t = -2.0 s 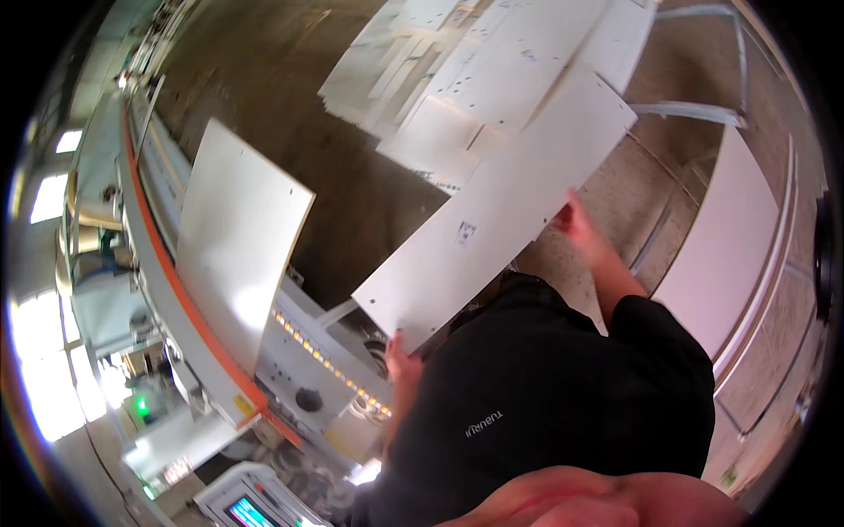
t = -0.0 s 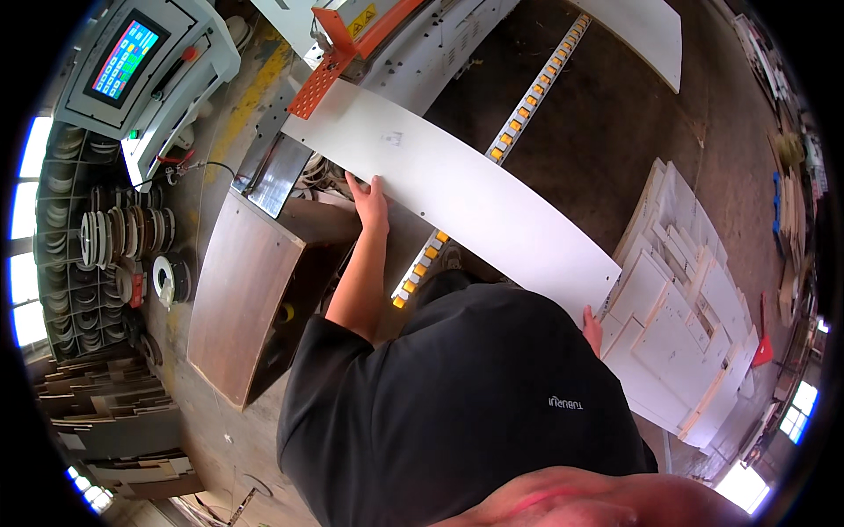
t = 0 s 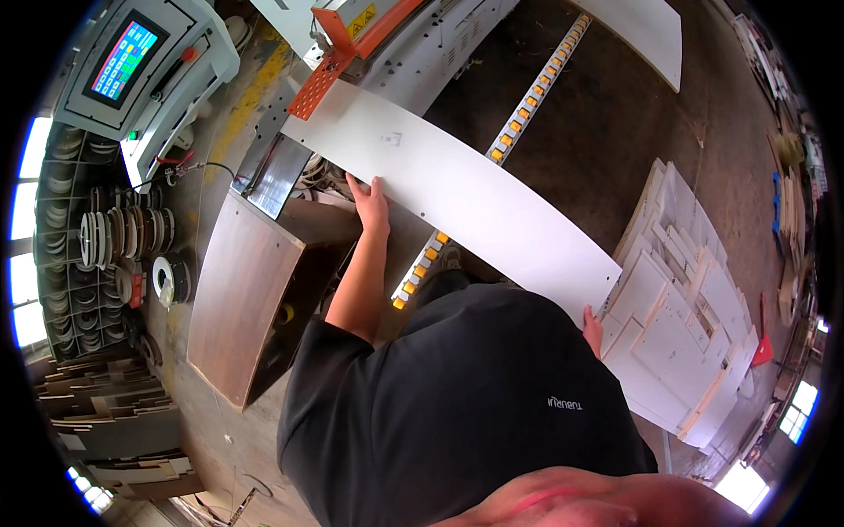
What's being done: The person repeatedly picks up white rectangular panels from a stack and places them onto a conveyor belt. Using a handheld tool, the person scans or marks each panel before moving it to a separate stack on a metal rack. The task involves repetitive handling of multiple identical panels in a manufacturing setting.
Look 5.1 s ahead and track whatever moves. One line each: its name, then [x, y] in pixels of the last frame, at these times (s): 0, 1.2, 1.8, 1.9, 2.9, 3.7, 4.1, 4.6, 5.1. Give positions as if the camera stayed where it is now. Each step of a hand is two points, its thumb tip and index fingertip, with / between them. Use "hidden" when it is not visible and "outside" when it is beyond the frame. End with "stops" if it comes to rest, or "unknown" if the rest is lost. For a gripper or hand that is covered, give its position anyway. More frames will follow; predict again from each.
long white drilled panel: [462, 191] outside stops
long white drilled panel: [670, 358] [670, 358] [667, 350] [666, 349] [643, 338] [565, 281] [523, 246] [481, 196] [467, 183]
left hand: [376, 178]/[349, 174] [456, 139]/[456, 138] [488, 270]/[489, 265] [486, 268]/[487, 263] [555, 276]/[550, 278] [415, 173]/[417, 183] [377, 175]/[350, 158] [400, 187]/[366, 181] [381, 176]/[353, 169]
right hand: [589, 307]/[585, 309] [597, 278]/[602, 280] [627, 333]/[629, 341] [630, 335]/[633, 342] [580, 325]/[576, 321] [601, 348]/[596, 342] [599, 335]/[590, 332] [569, 305]/[560, 301] [558, 292]/[550, 295]

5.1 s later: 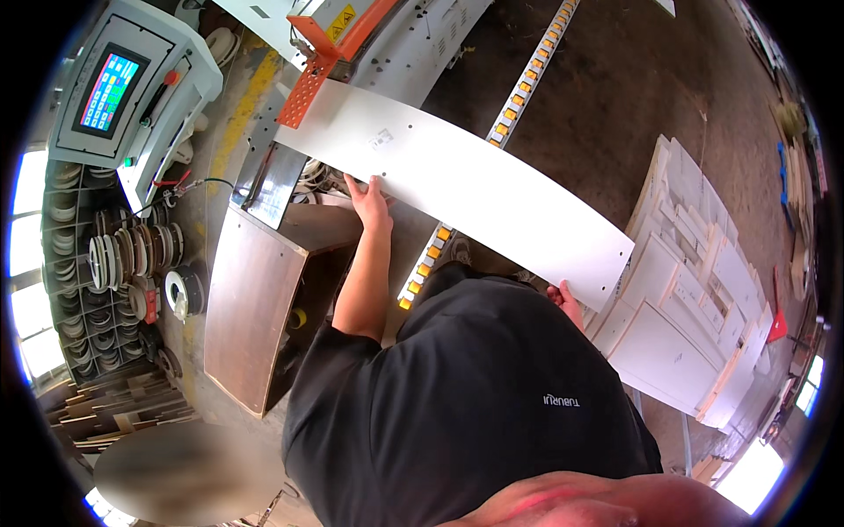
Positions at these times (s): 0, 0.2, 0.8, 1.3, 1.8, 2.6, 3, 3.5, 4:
long white drilled panel: [464, 178] [463, 166] [688, 8] stops
long narrow white strip: hidden hidden hidden [687, 327] [687, 327] [678, 352] [624, 387] [560, 441] [517, 483]
left hand: [377, 177]/[349, 172] [382, 170]/[354, 164] [400, 118]/[382, 110] [570, 247]/[567, 242] [644, 286]/[649, 279] [616, 342]/[623, 330] [552, 381]/[542, 379] [536, 411]/[530, 405] [551, 397]/[548, 391]
right hand: [566, 281]/[558, 285] [570, 273]/[563, 278] [589, 227]/[577, 224] [579, 332]/[571, 332] [556, 350]/[549, 347] [593, 367]/[583, 374] [539, 394]/[538, 401] [474, 412]/[466, 420] [470, 451]/[457, 454]

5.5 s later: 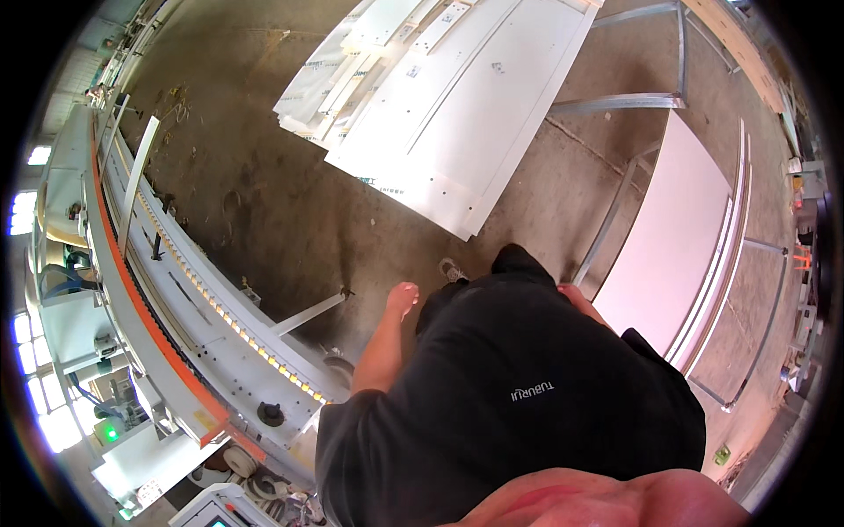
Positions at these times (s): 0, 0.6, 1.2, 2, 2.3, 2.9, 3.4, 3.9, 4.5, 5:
wide white grooved panel: [488, 92] [488, 92] [492, 96] [468, 136] [461, 136] [425, 174] [397, 226] [359, 319] [341, 344] [339, 343]
left hand: [414, 287]/[418, 293] [427, 190]/[421, 188] [411, 169]/[401, 155] [384, 223]/[376, 220] [407, 231]/[413, 234] [322, 308]/[333, 304] [283, 421]/[280, 402] [300, 468]/[288, 442] [324, 442]/[322, 433] [329, 428]/[326, 420]
right hand: [553, 289]/[552, 291] [530, 228]/[530, 234] [473, 197]/[484, 169] [439, 254]/[447, 227] [457, 240]/[464, 225] [511, 157]/[502, 163] [486, 163]/[466, 164] [417, 202]/[398, 210] [440, 213]/[414, 215] [455, 210]/[440, 215]

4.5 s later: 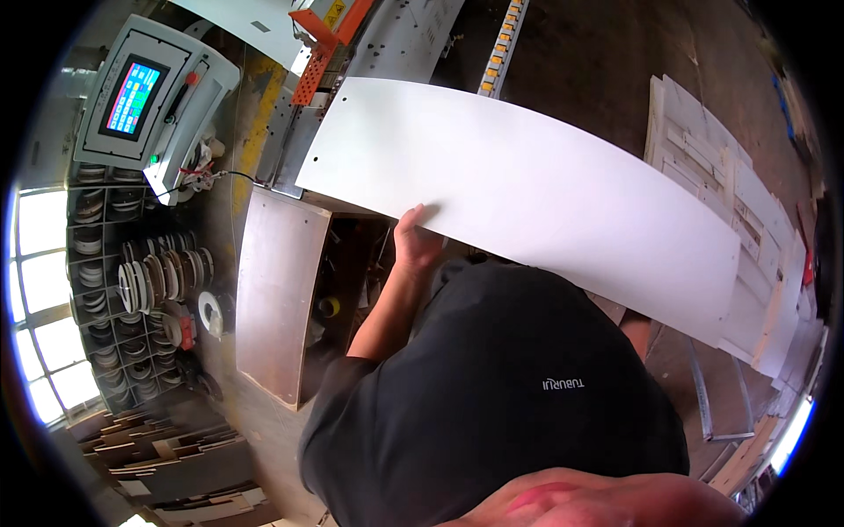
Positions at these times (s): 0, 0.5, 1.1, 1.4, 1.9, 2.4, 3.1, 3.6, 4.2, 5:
wide white grooved panel: [521, 191] [497, 179] [465, 166] [469, 157] [496, 112] [548, 63] stops
long white drilled panel: [719, 217] [719, 217] [719, 217] [719, 217] [719, 217] [719, 217] [719, 217] [724, 225] [703, 215] [688, 211]
short white drilled slat: [742, 236] [742, 236] [742, 236] [742, 236] [742, 236] [742, 236] [742, 236] [742, 236] [742, 236] [677, 214]
left hand: [422, 205]/[432, 199] [409, 196]/[418, 189] [390, 182]/[363, 188] [391, 172]/[363, 175] [408, 124]/[378, 126] [452, 107]/[430, 102] [471, 137]/[464, 111] [522, 200]/[517, 194] [536, 191]/[533, 185] [527, 214]/[520, 212]
right hand: [677, 289]/[666, 261] [661, 289]/[645, 271] [608, 252]/[594, 249] [613, 239]/[602, 240] [622, 195]/[614, 195] [589, 215]/[588, 218] [663, 226]/[664, 232] [683, 222]/[686, 225] [640, 202]/[643, 203] [688, 211]/[690, 197]

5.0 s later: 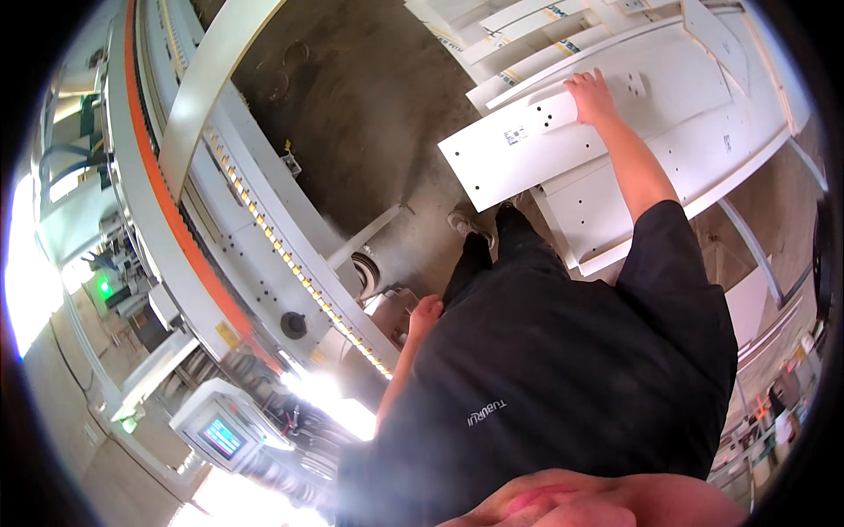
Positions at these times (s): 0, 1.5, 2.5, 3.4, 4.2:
short white drilled slat: [580, 103] [315, 348] [276, 396] hidden hidden
left hand: [437, 303]/[436, 297] [341, 357]/[323, 360] [298, 362]/[293, 362] [395, 316]/[389, 304] [473, 207]/[475, 207]
right hand: [583, 106]/[570, 85] [328, 326]/[324, 315] [476, 279]/[482, 261] [521, 302]/[529, 292] [563, 320]/[562, 317]

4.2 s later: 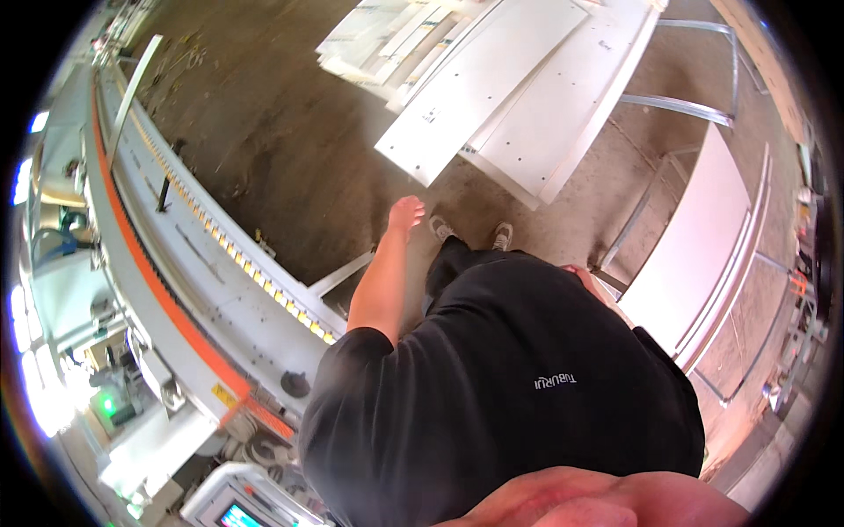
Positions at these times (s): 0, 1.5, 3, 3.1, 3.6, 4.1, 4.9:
long white drilled panel: [477, 82] [429, 285] [390, 276] [388, 280] [387, 278] [391, 296] [388, 320]
spray wand with hose: hidden hidden [339, 525] outside outside [418, 501] [483, 443]
left hand: [416, 197]/[419, 199] [375, 419]/[386, 416] [345, 496]/[345, 498] [350, 512]/[351, 512] [381, 515]/[382, 520] [439, 476]/[434, 479] [490, 414]/[482, 416]
right hand: [561, 268]/[559, 268] [493, 168]/[493, 173] [521, 218]/[518, 219] [513, 216]/[512, 217] [517, 198]/[513, 201] [498, 213]/[498, 212] [485, 227]/[486, 235]

